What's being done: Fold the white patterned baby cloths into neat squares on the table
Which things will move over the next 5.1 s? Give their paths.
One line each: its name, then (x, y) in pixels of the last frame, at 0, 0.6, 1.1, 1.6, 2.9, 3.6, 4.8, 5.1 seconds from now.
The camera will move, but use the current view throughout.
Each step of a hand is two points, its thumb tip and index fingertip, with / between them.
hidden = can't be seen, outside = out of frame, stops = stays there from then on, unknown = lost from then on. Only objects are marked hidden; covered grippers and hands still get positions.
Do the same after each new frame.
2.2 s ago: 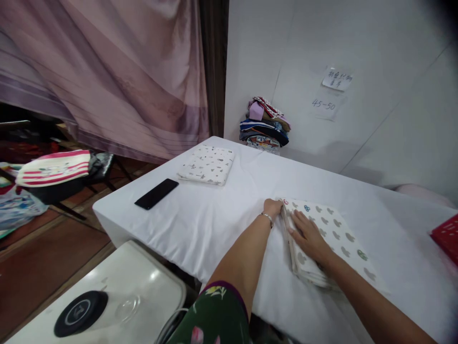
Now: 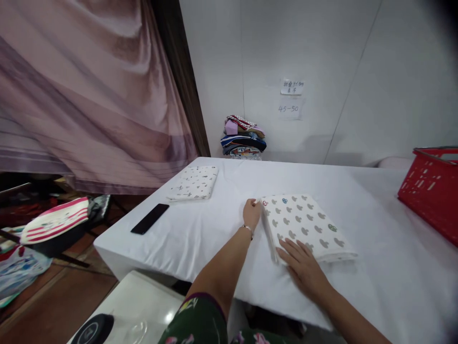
white cloth with gray mouse-head pattern: (303, 226) (298, 226) (299, 235) (299, 231) (306, 242) (315, 246) (300, 231) (301, 231)
left hand: (260, 203)/(258, 201) (284, 232)/(287, 222) (283, 238)/(284, 229) (289, 248)/(287, 231) unknown
right hand: (292, 263)/(277, 250) (329, 235)/(327, 226) (335, 258)/(329, 246) (311, 261)/(307, 243) (332, 240)/(320, 240) (334, 241)/(323, 247) (325, 226)/(331, 221) (323, 224)/(327, 211)

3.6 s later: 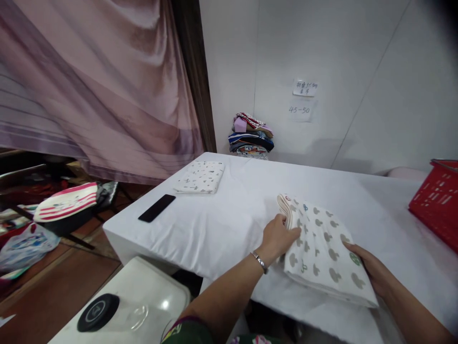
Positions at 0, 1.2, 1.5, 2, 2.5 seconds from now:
white cloth with gray mouse-head pattern: (321, 248) (305, 233) (306, 232) (301, 229) (307, 226)
left hand: (297, 230)/(289, 225) (279, 224)/(269, 220) (282, 225)/(273, 216) (303, 232)/(298, 223) (315, 228)/(300, 211)
right hand: (340, 246)/(328, 250) (331, 229)/(338, 226) (329, 228)/(334, 215) (316, 229)/(309, 216) (311, 229)/(309, 220)

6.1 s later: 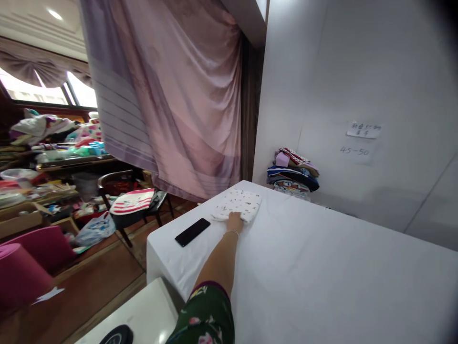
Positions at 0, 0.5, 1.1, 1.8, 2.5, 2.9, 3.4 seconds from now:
white cloth with small colorful prints: (238, 204) (369, 333) outside outside outside outside outside
left hand: (241, 219)/(243, 214) outside outside (299, 276)/(292, 271) (289, 280)/(276, 291) (326, 334)/(337, 341) outside/(344, 335)

